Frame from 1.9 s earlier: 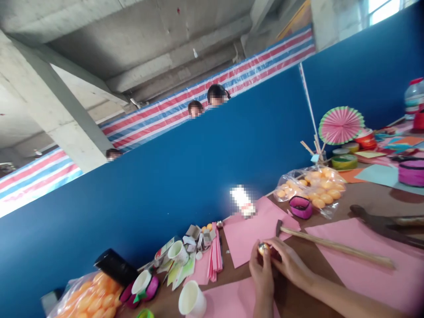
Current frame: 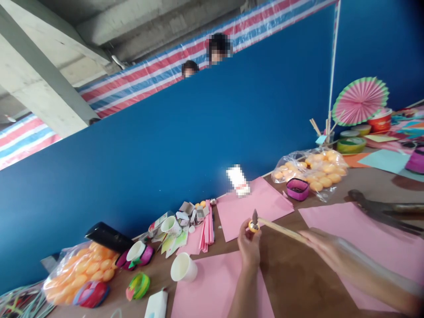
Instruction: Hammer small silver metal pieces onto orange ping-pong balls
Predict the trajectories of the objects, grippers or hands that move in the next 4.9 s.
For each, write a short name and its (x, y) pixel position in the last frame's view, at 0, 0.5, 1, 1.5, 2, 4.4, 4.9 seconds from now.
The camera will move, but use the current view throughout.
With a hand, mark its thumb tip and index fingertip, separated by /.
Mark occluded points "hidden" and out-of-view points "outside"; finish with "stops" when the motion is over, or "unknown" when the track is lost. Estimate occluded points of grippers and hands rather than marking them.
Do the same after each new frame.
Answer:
small hammer with light wooden handle: hidden (299, 236) (299, 237) (300, 240) (300, 236) (324, 227) (324, 227)
small magenta container: (297, 189) (297, 189) (297, 189) (297, 189) (297, 189) (295, 188) (261, 205)
left hand: (259, 230)/(251, 219) (258, 229)/(249, 219) (258, 229)/(250, 218) (261, 231)/(252, 220) (260, 230)/(251, 220) (252, 225)/(247, 220) (250, 225)/(248, 222)

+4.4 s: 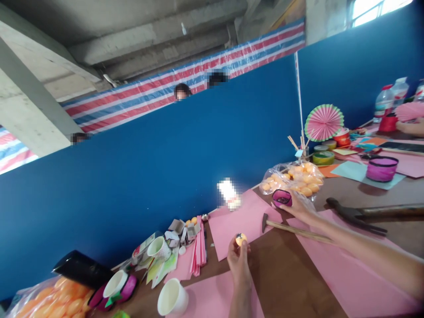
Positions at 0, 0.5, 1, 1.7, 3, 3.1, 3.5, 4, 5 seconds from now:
small magenta container: (282, 199) (251, 218) (248, 230) (250, 225) (281, 203) stops
right hand: (280, 203)/(284, 193) (262, 218)/(248, 211) (252, 223)/(242, 224) (259, 220)/(244, 217) unknown

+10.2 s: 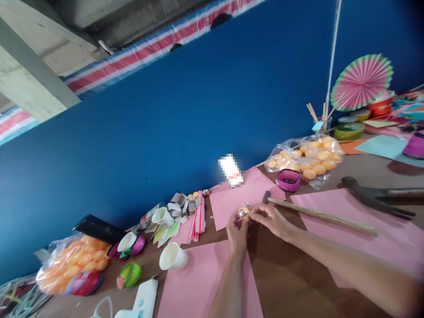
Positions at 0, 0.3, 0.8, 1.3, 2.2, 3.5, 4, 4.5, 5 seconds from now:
left hand: (249, 217)/(242, 206) (250, 218)/(244, 206) (250, 218)/(244, 207) (249, 217)/(244, 207) (248, 217)/(242, 206) (249, 218)/(245, 206) (251, 219)/(247, 207) (248, 217)/(247, 207) (235, 214)/(233, 209)
right hand: (252, 215)/(253, 218) (252, 214)/(254, 219) (252, 213)/(254, 217) (252, 214)/(254, 218) (252, 214)/(255, 220) (252, 215)/(255, 219) (252, 216)/(255, 217) (251, 216)/(253, 216) (260, 205)/(254, 203)

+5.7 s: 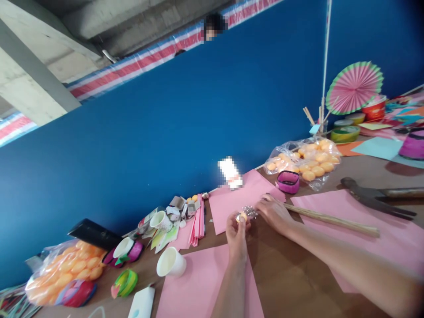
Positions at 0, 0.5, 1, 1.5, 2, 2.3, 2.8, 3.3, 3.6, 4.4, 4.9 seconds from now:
left hand: (241, 218)/(238, 212) (243, 219)/(238, 210) (248, 220)/(239, 209) (253, 222)/(242, 209) (252, 223)/(242, 209) (252, 223)/(242, 209) (252, 223)/(247, 211) (253, 224)/(252, 215) (253, 223)/(246, 210) (246, 220)/(246, 210) (232, 218)/(232, 211)
right hand: (258, 209)/(258, 213) (256, 211)/(254, 212) (253, 215)/(252, 215) (252, 219)/(254, 222) (252, 219)/(255, 224) (252, 219)/(253, 224) (251, 221)/(252, 222) (252, 220)/(253, 219) (252, 218)/(253, 218) (252, 219)/(250, 215) (259, 211)/(254, 210)

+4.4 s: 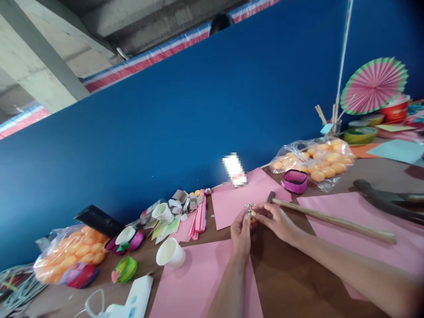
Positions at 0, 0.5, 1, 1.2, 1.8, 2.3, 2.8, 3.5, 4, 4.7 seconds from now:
orange ping-pong ball with silver studs: (251, 217) (239, 214) (242, 216) (243, 216) (248, 215) stops
left hand: (249, 216)/(249, 206) (234, 213)/(234, 207) (245, 214)/(239, 207) (244, 214)/(239, 207) (250, 217)/(245, 206) (252, 218)/(244, 207) (255, 219)/(247, 207) stops
right hand: (255, 215)/(253, 212) (262, 208)/(257, 208) (257, 215)/(256, 217) (258, 214)/(258, 217) (261, 212)/(257, 212) (261, 211)/(258, 211) (258, 211)/(256, 213) (257, 212)/(257, 215) stops

